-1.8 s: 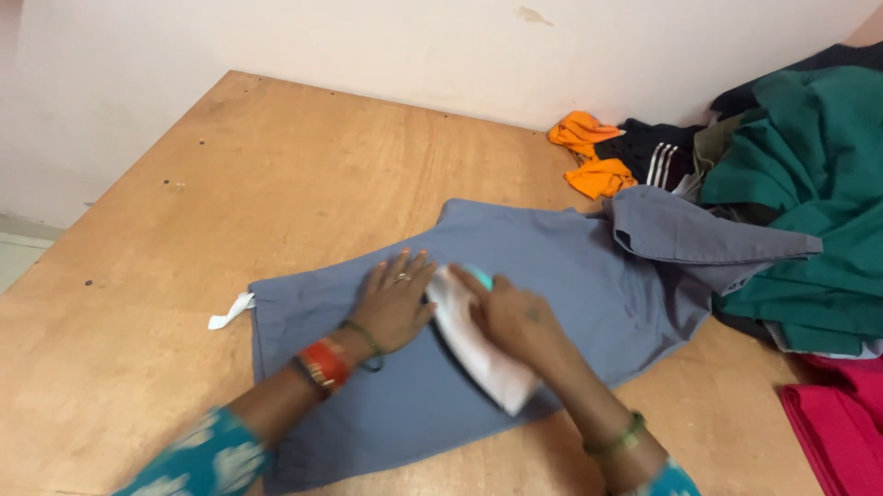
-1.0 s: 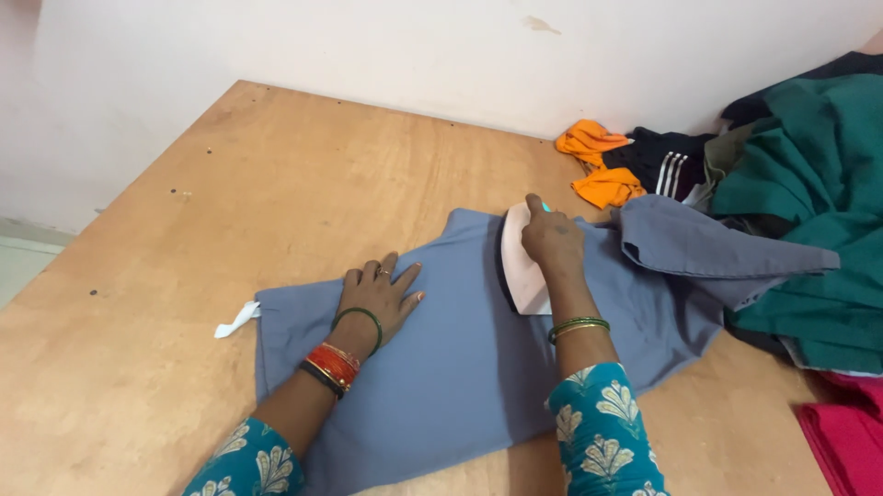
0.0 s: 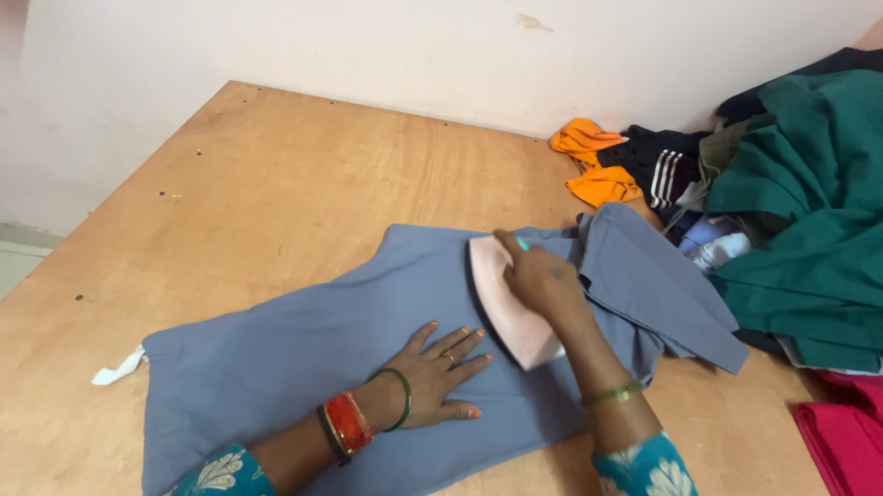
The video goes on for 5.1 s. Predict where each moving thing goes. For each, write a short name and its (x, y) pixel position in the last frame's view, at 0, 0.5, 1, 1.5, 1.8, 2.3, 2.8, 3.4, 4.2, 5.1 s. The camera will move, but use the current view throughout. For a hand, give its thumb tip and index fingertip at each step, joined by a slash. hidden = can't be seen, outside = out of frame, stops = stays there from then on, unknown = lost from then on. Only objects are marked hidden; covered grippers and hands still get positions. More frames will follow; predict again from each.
white and pink clothes iron: (516, 302) (541, 354) (553, 298) (812, 410) (880, 469) (846, 455) stops
grey-blue trousers: (421, 331) (421, 331) (421, 331) (421, 331) (421, 331) (421, 331) (428, 358) (387, 350) (427, 368) (464, 370)
left hand: (478, 417)/(487, 358) (478, 406)/(483, 350) (476, 402)/(493, 370) (477, 407)/(493, 372) (472, 408)/(488, 372) (437, 334)/(437, 293) (378, 319)/(396, 291) (401, 283)/(440, 262) (357, 278)/(343, 230) (422, 333)/(401, 260)
right hand: (510, 266)/(500, 228) (544, 327)/(533, 282) (561, 256)/(557, 231) (831, 402)/(863, 396) (867, 469)/outside (651, 384)/(662, 344) (710, 258)/(717, 259) (604, 182)/(593, 151) (673, 323)/(667, 297) (685, 365)/(669, 330)

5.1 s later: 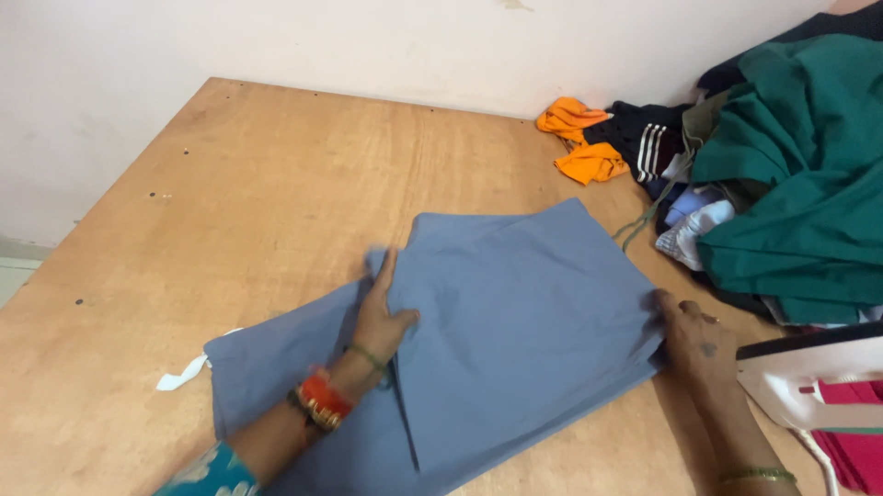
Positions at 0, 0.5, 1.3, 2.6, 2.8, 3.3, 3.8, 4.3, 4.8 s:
grey-blue trousers: (462, 344) (454, 357) (454, 335) (546, 316) (546, 310) (549, 302) (525, 326) (529, 304) (529, 304)
left hand: (419, 314)/(394, 244) (353, 340)/(327, 276) (359, 339)/(353, 269) (453, 296)/(441, 238) (466, 284)/(455, 240) (453, 264)/(449, 208) (377, 303)/(394, 252) (462, 363)/(465, 313) (456, 364)/(466, 318)
right hand: (677, 329)/(661, 297) (657, 357)/(669, 331) (582, 236)/(578, 222) (635, 214)/(665, 178) (516, 403)/(500, 333) (531, 361)/(508, 328) (520, 349)/(518, 297) (529, 263)/(539, 230) (640, 252)/(660, 256)

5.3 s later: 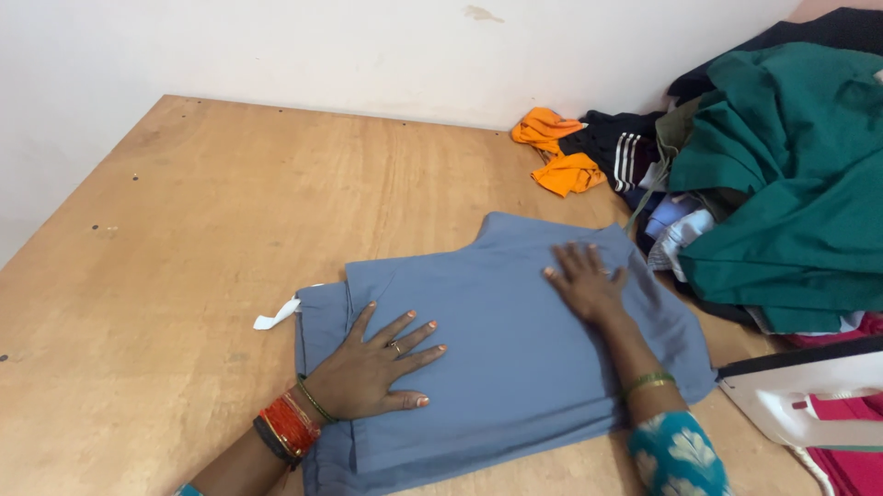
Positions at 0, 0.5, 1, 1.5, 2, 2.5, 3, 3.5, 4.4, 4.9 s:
white and pink clothes iron: (808, 394) (808, 394) (808, 394) (808, 394) (808, 394) (784, 361) (432, 380) (468, 295) (497, 435) (536, 303)
left hand: (428, 406)/(440, 349) (422, 406)/(438, 349) (425, 405)/(442, 350) (422, 399)/(438, 340) (420, 395)/(435, 345) (416, 339)/(408, 296) (400, 310)/(366, 251) (408, 330)/(397, 292) (403, 326)/(424, 293) (458, 336)/(456, 298)
right hand: (545, 276)/(556, 249) (595, 347)/(609, 316) (688, 416)/(687, 412) (551, 254)/(574, 235) (666, 382)/(683, 342) (774, 366)/(807, 368) (437, 348)/(430, 294) (471, 257)/(469, 220) (503, 372)/(486, 324) (542, 256)/(535, 222)

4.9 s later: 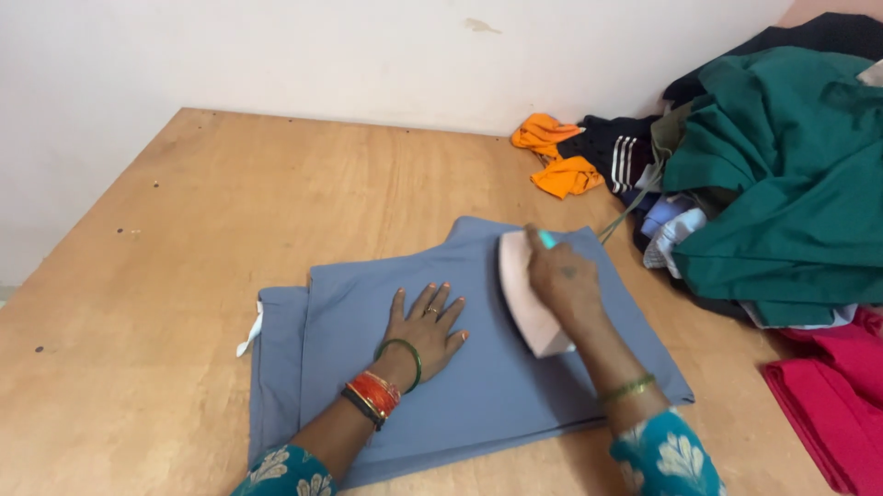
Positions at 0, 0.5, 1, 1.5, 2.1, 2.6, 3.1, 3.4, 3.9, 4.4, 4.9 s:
white and pink clothes iron: (537, 293) (575, 293) (622, 282) (700, 369) (841, 408) (791, 397) stops
grey-blue trousers: (466, 347) (466, 347) (466, 347) (466, 347) (466, 347) (466, 347) (465, 346) (463, 312) (353, 323) (112, 309) (131, 329)
left hand: (463, 330)/(460, 295) (463, 332)/(461, 298) (464, 335)/(460, 300) (468, 335)/(461, 298) (462, 339)/(459, 307) (480, 393)/(477, 340) (368, 434)/(407, 388) (287, 332)/(321, 297) (101, 345)/(121, 239) outside/(165, 424) (303, 310)/(292, 267)
right hand: (542, 255)/(535, 223) (584, 261)/(582, 231) (636, 249)/(638, 224) (711, 335)/(736, 293) (827, 423)/outside (642, 423)/(673, 384) (631, 355)/(651, 359) (673, 286)/(665, 287) (668, 140)/(654, 137) (436, 198)/(455, 158) (477, 347)/(477, 312)

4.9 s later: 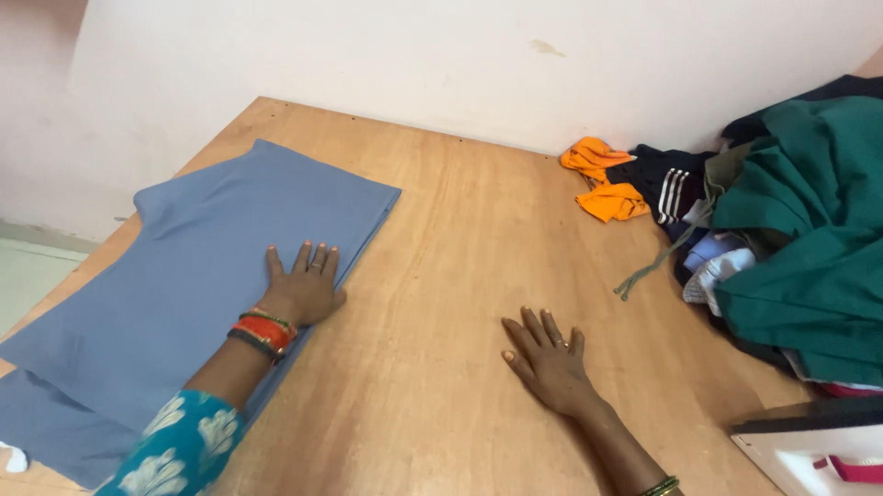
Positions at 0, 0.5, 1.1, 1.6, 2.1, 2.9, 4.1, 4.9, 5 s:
grey-blue trousers: (193, 289) (228, 282) stops
green drawstring trousers: (814, 234) (814, 234) (814, 234) (780, 200) (511, 266) (506, 276) (494, 282) (497, 303) (495, 305)
left hand: (342, 295)/(337, 253) (392, 264)/(367, 227) (538, 407)/(545, 362) (540, 386)/(551, 330) (516, 334)/(512, 296) (481, 360)/(474, 339) (438, 388)/(454, 379) (464, 357)/(472, 333) (450, 354)/(462, 330)
right hand: (506, 355)/(509, 321) (503, 339)/(508, 305) (759, 294)/(804, 309) (614, 219)/(615, 207) (521, 332)/(526, 336) (522, 407)/(508, 324) (553, 356)/(547, 327) (608, 335)/(633, 306) (587, 347)/(599, 319)

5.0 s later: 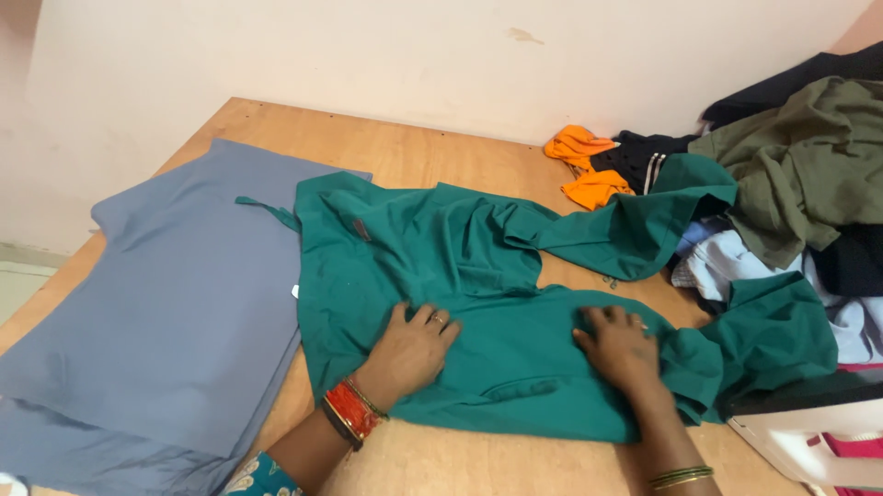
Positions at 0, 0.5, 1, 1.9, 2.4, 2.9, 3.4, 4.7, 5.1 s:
green drawstring trousers: (483, 300) (478, 321) (488, 347) (498, 361) (493, 353) (490, 340) (564, 147) (497, 290) (495, 285)
left hand: (442, 353)/(452, 327) (435, 313)/(427, 302) (421, 304)/(416, 297) (408, 297)/(398, 239) (393, 301)/(385, 270) (346, 218)/(348, 206) (373, 185)/(392, 165) (449, 391)/(449, 365) (462, 369)/(462, 323)
right hand: (579, 335)/(588, 306) (496, 357)/(485, 315) (491, 456)/(475, 437) (614, 329)/(614, 324) (592, 306)/(578, 264) (656, 336)/(628, 304) (805, 270)/(811, 236) (633, 288)/(649, 282) (621, 234)/(652, 211)

